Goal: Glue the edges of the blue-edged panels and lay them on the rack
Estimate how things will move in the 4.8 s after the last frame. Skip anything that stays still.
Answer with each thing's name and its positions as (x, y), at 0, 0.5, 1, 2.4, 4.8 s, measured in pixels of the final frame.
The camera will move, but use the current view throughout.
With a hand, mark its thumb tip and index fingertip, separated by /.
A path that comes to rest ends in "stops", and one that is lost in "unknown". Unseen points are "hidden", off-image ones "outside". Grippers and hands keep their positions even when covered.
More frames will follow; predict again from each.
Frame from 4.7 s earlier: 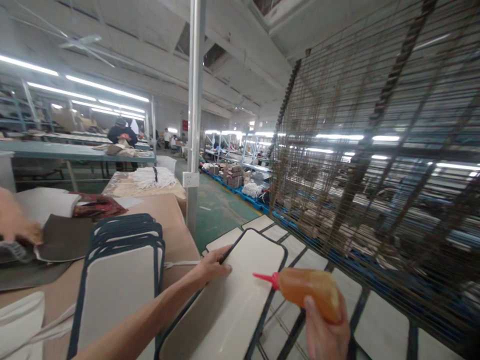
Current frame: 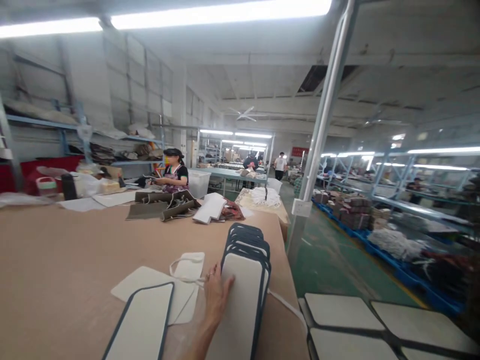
blue-edged white panel: (239, 305) (238, 297) (236, 332) outside outside
left hand: (228, 272)/(221, 260) (223, 282)/(221, 271) (282, 341)/(293, 347) outside outside

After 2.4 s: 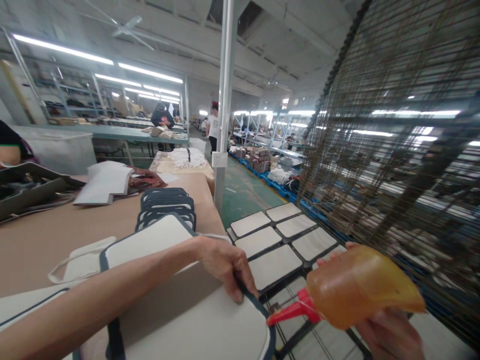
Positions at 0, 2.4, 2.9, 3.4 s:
blue-edged white panel: (187, 312) (169, 291) (169, 283) (180, 288)
left hand: (247, 319)/(262, 316) (228, 258)/(235, 258) (222, 245)/(231, 246) (219, 232)/(227, 231)

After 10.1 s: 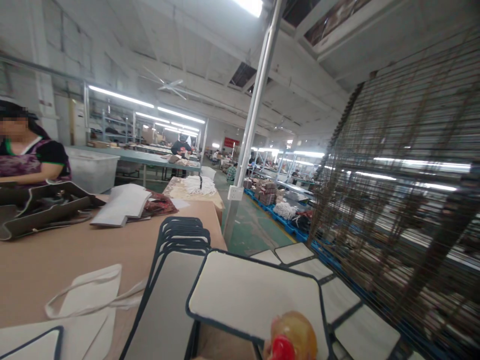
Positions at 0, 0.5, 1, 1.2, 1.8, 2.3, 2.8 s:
glue bottle with red nozzle: hidden hidden (378, 339) (372, 313) (363, 314) (371, 326) (377, 335)
blue-edged white panel: hidden (239, 317) (218, 321) (209, 329) (189, 334) (193, 327) (195, 321)

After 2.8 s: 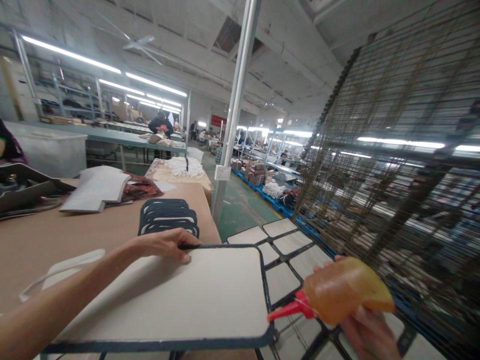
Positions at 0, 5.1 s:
blue-edged white panel: (176, 297) (230, 249)
left hand: (194, 264)/(207, 264) (226, 231)/(223, 233)

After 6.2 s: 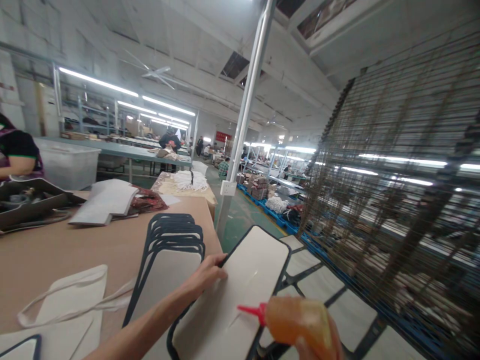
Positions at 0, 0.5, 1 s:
glue bottle with red nozzle: (299, 322) (283, 315) (307, 303)
right hand: (303, 310)/(318, 291) (288, 315)/(305, 295) (306, 309)/(321, 297)

